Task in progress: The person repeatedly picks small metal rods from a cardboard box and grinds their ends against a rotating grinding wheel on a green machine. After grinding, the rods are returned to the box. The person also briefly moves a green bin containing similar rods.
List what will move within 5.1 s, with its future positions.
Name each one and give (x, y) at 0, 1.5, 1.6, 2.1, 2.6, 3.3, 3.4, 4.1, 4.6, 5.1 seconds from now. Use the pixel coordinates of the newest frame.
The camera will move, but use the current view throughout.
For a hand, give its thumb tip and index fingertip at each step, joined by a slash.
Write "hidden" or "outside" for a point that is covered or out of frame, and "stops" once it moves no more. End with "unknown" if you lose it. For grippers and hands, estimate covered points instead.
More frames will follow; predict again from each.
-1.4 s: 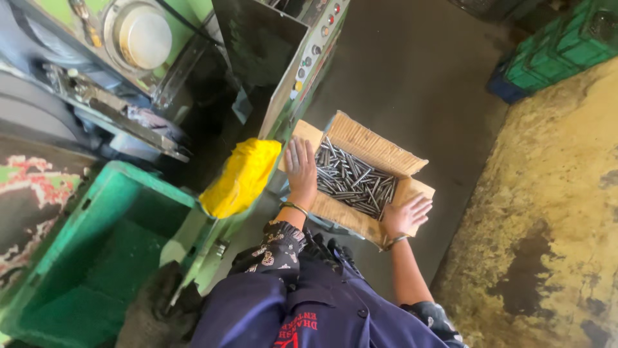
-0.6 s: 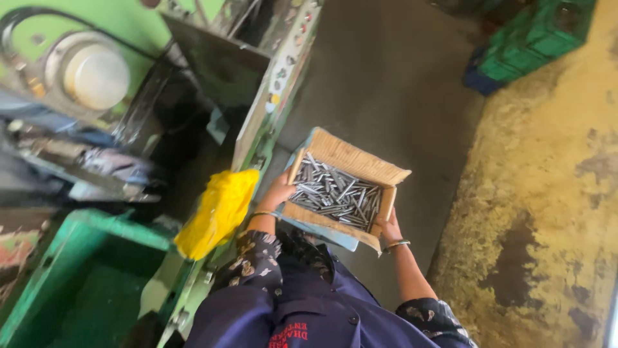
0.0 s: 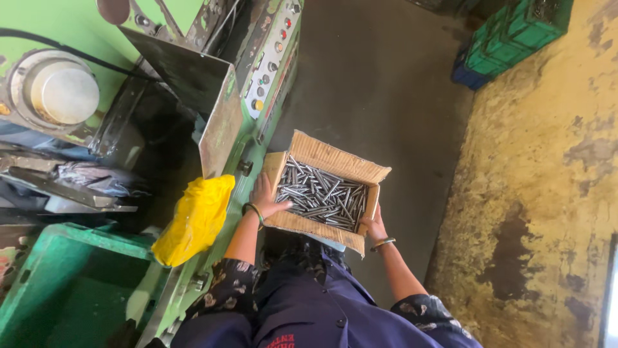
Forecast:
cardboard box of metal rods: (323, 194) (322, 199) (321, 198) (320, 197) (321, 198) (322, 195) (324, 196) (321, 192) (316, 184) (301, 187)
left hand: (296, 204)/(263, 165) (298, 245)/(302, 220) (299, 242)/(303, 219) (299, 227)/(298, 219) (299, 236)/(297, 221) (301, 231)/(302, 212) (302, 230)/(303, 212) (298, 228)/(299, 210) (290, 223)/(291, 197) (288, 220)/(287, 197)
right hand: (357, 215)/(371, 188) (321, 250)/(321, 224) (319, 250)/(320, 225) (320, 236)/(323, 225) (331, 192)/(341, 160) (335, 171)/(333, 149) (335, 172)/(332, 155) (363, 195)/(371, 171) (396, 287)/(404, 271) (476, 274)/(475, 267)

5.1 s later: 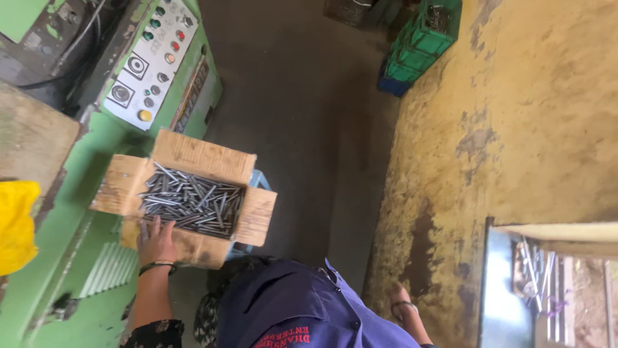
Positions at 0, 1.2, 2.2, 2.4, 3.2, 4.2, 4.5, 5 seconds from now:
left hand: (176, 237)/(174, 213) (324, 50)/(324, 38) outside outside outside outside outside outside
right hand: (386, 277)/(389, 271) (375, 78)/(374, 77) outside outside outside outside outside outside

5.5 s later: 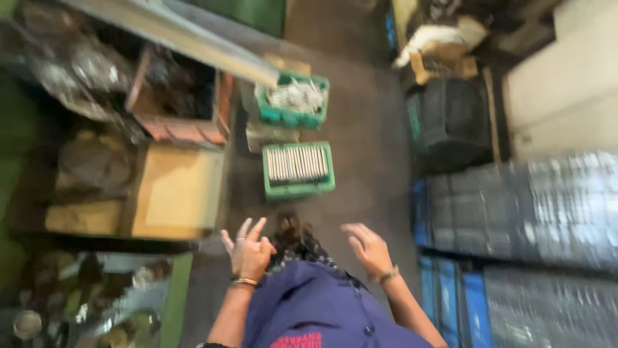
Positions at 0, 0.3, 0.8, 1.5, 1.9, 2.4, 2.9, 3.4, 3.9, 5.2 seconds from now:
left hand: (267, 238)/(274, 244) (302, 138)/(297, 132) (271, 152)/(261, 148) (290, 147)/(272, 133) (287, 149)/(271, 135) (292, 125)/(282, 110) (283, 117)/(261, 100) (285, 115)/(262, 97) (285, 113)/(264, 96) (284, 197)/(268, 193)
right hand: (348, 237)/(343, 227) (347, 166)/(348, 157) (318, 127)/(312, 112) (294, 119)/(285, 106) (267, 105)/(261, 98) (345, 135)/(342, 127) (323, 169)/(323, 168) (305, 172)/(306, 171) (308, 162)/(309, 160) (313, 120)/(308, 115)

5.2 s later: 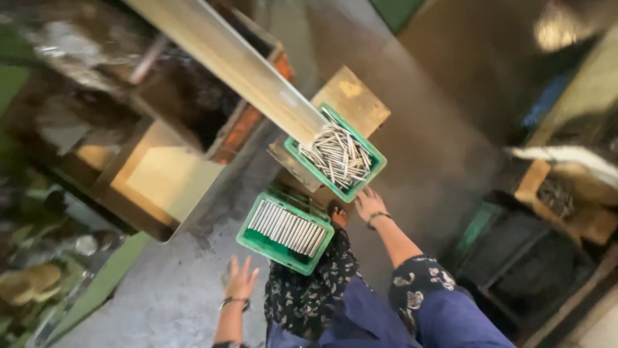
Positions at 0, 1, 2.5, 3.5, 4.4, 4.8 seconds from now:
left hand: (260, 268)/(250, 250) outside outside outside outside outside
right hand: (354, 199)/(353, 187) (347, 327)/(351, 317) outside outside outside outside

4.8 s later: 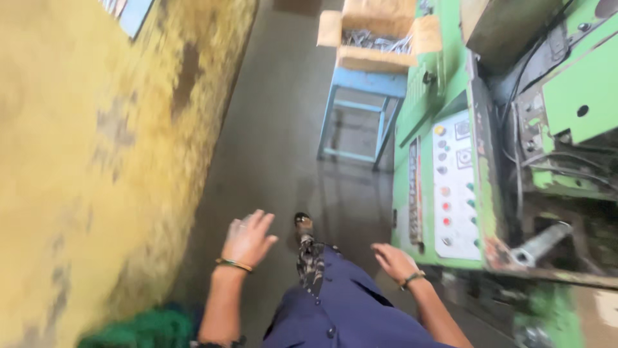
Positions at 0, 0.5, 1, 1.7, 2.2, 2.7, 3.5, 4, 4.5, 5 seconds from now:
left hand: (272, 238)/(268, 215) (217, 125)/(216, 112) (228, 13)/(235, 3) outside outside outside outside outside outside outside
right hand: (376, 253)/(372, 243) (353, 73)/(354, 65) (358, 48)/(366, 58) (351, 75)/(376, 86) (342, 70)/(358, 96) (352, 64)/(360, 92) (346, 66)/(349, 89) (357, 68)/(354, 91) (375, 53)/(371, 64) (373, 55)/(371, 68)

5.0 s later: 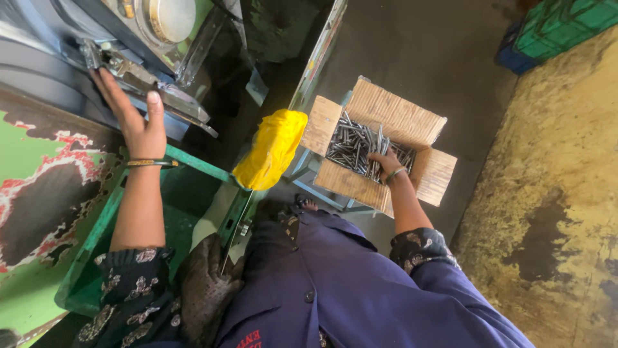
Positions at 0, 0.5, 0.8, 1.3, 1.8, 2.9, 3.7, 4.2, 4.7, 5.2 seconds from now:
handful of metal rods: (380, 145) (384, 155) (391, 141) (380, 165) (379, 167) (240, 106) (250, 109) (251, 111) (255, 104) (255, 104)
left hand: (155, 91)/(100, 69) (156, 96)/(99, 74) (154, 95)/(97, 75) (155, 94)/(99, 74) (160, 93)/(101, 69) (210, 98)/(99, 38) (180, 80)/(110, 41) (197, 95)/(115, 49) (206, 104)/(111, 51) (178, 83)/(118, 50)
right hand: (362, 149)/(366, 136) (368, 150)/(366, 144) (375, 136)/(379, 140) (361, 160)/(365, 162) (366, 164)/(364, 164) (222, 96)/(221, 98) (246, 107)/(245, 111) (239, 97)/(239, 103) (246, 101)/(241, 88) (248, 98)/(242, 90)

